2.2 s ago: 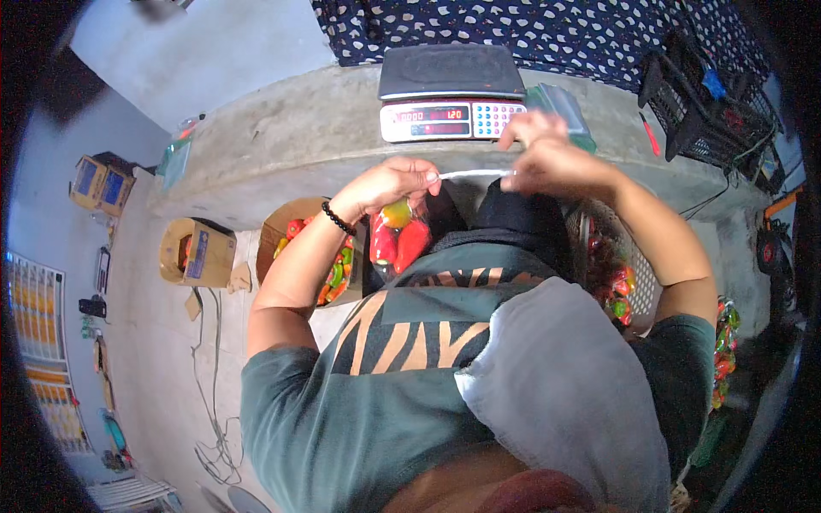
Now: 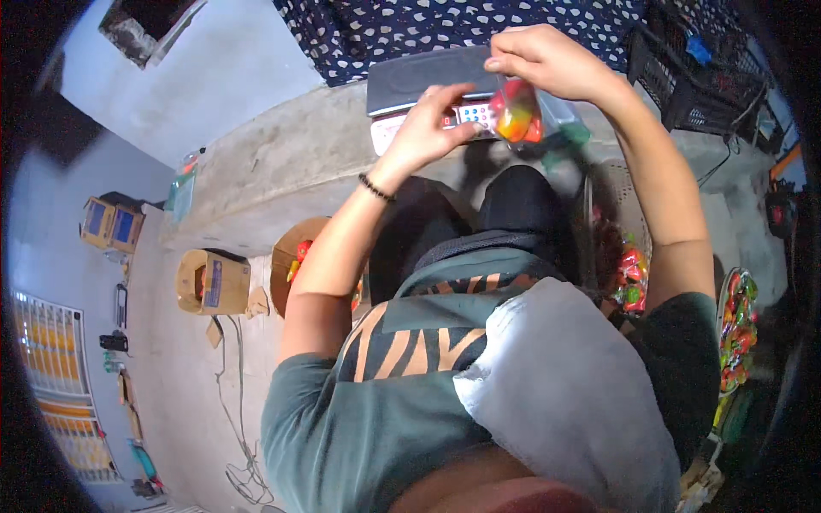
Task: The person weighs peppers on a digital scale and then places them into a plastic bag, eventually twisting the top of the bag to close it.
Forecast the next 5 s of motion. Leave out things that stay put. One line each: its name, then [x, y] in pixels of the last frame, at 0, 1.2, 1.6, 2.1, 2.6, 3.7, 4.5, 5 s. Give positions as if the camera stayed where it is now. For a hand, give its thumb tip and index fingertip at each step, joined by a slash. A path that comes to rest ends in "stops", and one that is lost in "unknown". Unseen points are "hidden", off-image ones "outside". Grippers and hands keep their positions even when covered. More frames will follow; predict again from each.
clear plastic bag of peppers: [516, 113] [469, 175] [483, 105] [487, 201] [506, 75] [516, 213] stops
left hand: [476, 125]/[469, 87] [464, 134]/[462, 135] [451, 95]/[458, 98] [468, 131]/[468, 132] [442, 73]/[446, 70] [519, 178]/[525, 176] [518, 181]/[525, 185] [520, 176]/[529, 184]
right hand: [485, 60]/[506, 60] [498, 114]/[495, 125] [484, 108]/[473, 121] [484, 115]/[475, 126] [479, 93]/[465, 101] [519, 187]/[530, 181] [531, 185]/[532, 178] [533, 183]/[535, 178]

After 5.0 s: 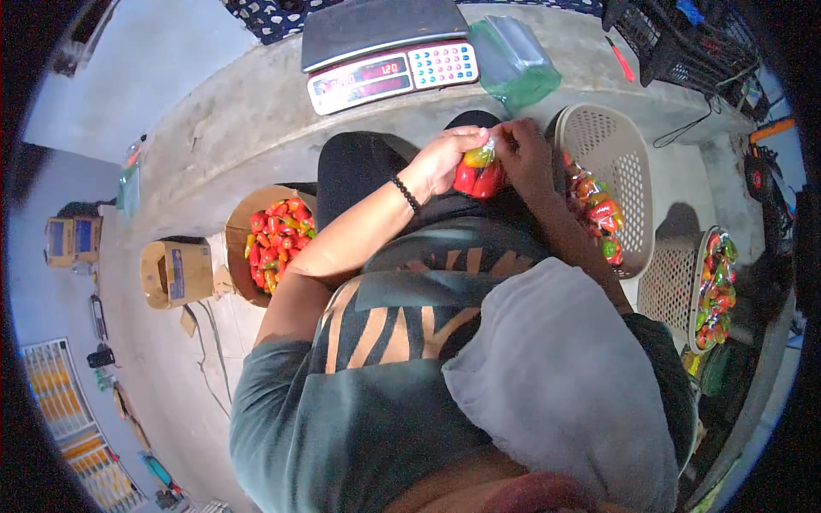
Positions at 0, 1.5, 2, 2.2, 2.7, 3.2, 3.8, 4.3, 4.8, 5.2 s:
pointed red pepper: hidden hidden hidden [269, 242] [309, 43] [336, 29] [365, 17] stops
small red pepper with green stem: hidden hidden hidden hidden [335, 33] [359, 24] [385, 16] stops
left hand: [481, 130]/[492, 138] [298, 255]/[282, 234] [289, 249]/[287, 236] [277, 251]/[268, 241] [333, 59]/[318, 37] [393, 31]/[371, 7] [305, 217]/[295, 220] [297, 221]/[296, 222] [312, 219]/[308, 227] [288, 218]/[281, 226]
right hand: [497, 137]/[499, 131] [636, 195]/[639, 192] [624, 155]/[624, 147] [538, 82]/[534, 64] [327, 40]/[335, 29] outside/[408, 2] [537, 93]/[542, 69] [490, 96]/[489, 71] [565, 134]/[562, 108] [513, 103]/[510, 77]

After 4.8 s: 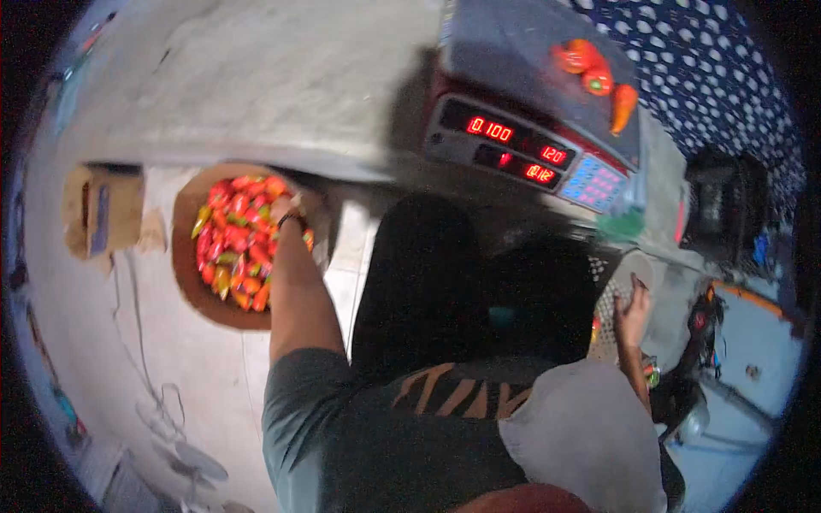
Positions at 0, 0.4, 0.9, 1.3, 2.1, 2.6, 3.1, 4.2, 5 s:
tapered orange pepper: [622, 108] [622, 108] [621, 93] [612, 88] stops
plump red pepper: hidden [250, 219] [527, 45] [540, 36] stops
green pepper: hidden hidden hidden hidden hidden [283, 243] [259, 243] [590, 252] [255, 292]
left hand: [282, 203]/[274, 210] [264, 220]/[249, 223] [532, 70]/[521, 20] [513, 46]/outside [291, 245]/[279, 230] [268, 253]/[269, 244] [241, 282]/[238, 247] [298, 232]/[288, 219] [233, 303]/[235, 290]
right hand: [623, 284]/[635, 262] [610, 242]/[626, 219] [600, 86]/[620, 66] [603, 89]/[621, 70] [569, 275]/[579, 249] [570, 269]/[578, 244] [568, 267]/[577, 240] [585, 265]/[595, 241] [298, 311]/[278, 233]

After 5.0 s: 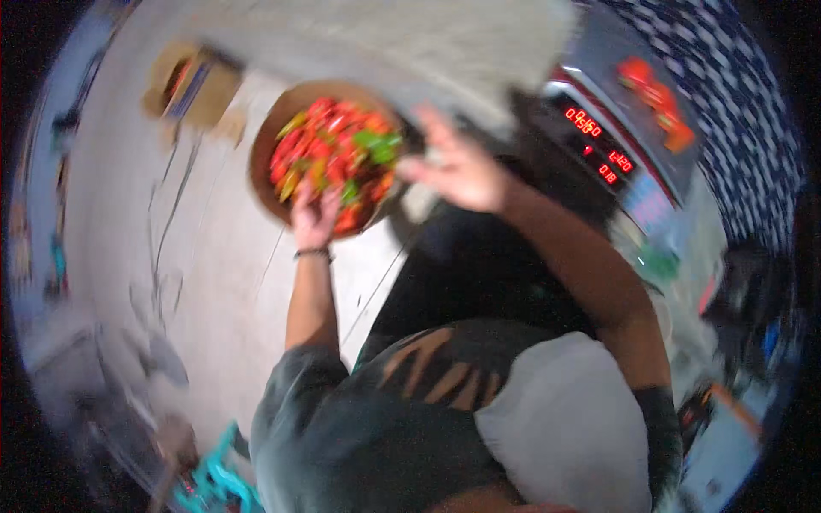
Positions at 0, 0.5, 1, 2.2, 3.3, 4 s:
tapered orange pepper: [677, 133] [677, 133] [677, 133] [677, 133] [677, 133] [707, 185]
red-orange pepper with greenish patch: [317, 190] [634, 91] hidden hidden [651, 113] [651, 113]
left hand: [309, 182]/[316, 175] [631, 112]/[625, 77] [636, 125]/[659, 116] [633, 113]/[653, 101] [298, 177]/[284, 172] [311, 185]/[302, 179]
right hand: [409, 169]/[417, 115] [582, 285]/[603, 263] [593, 279]/[606, 266] [590, 275]/[604, 262] [693, 149]/[703, 139] [721, 174]/[717, 166]

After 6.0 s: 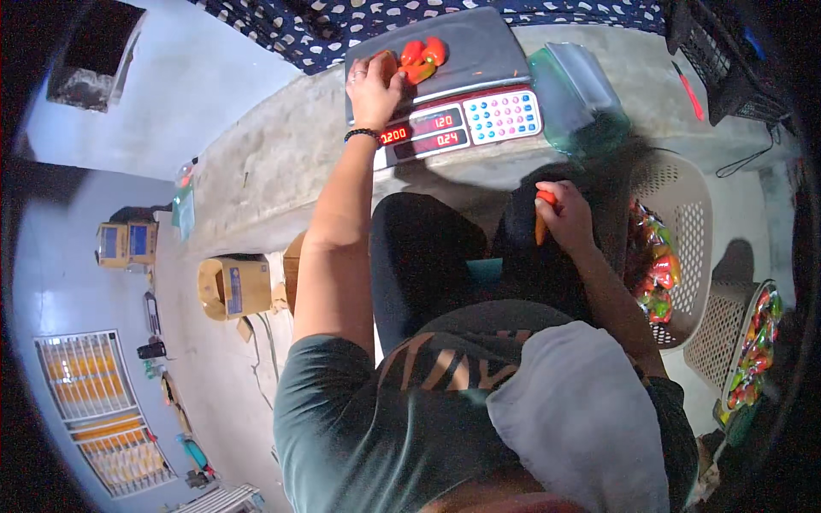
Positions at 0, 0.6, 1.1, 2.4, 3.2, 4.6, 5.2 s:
tapered orange pepper: [543, 214] [543, 212] [478, 202] hidden hidden hidden hidden
slender yellow-orange pepper: [389, 64] [391, 69] [381, 76] [431, 52] hidden hidden hidden
left hand: [401, 76]/[384, 55] [392, 89]/[379, 64] [460, 200]/[449, 161] [358, 295]/[352, 294] [383, 304]/[384, 306] [401, 59]/[379, 41] [410, 57]/[399, 40]
right hand: [538, 203]/[542, 187] [542, 201]/[543, 186] [490, 183]/[489, 169] [414, 36]/[439, 20] [332, 206]/[328, 192] [510, 216]/[510, 204] [516, 210]/[514, 201]

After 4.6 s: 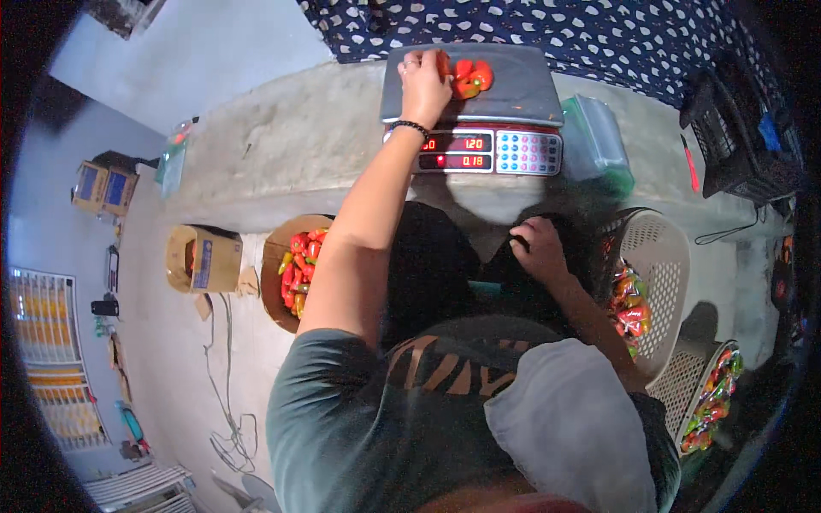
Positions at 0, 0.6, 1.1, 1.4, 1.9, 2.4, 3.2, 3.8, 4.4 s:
small red pepper: [443, 64] [440, 60] [306, 242] hidden hidden hidden hidden hidden hidden
left hand: [449, 74]/[433, 52] [456, 75]/[450, 56] [329, 236]/[312, 229] [334, 271]/[319, 282] [347, 251]/[338, 250] [344, 294]/[335, 299] [334, 302]/[336, 300] [347, 301]/[344, 300] [342, 277]/[344, 275]

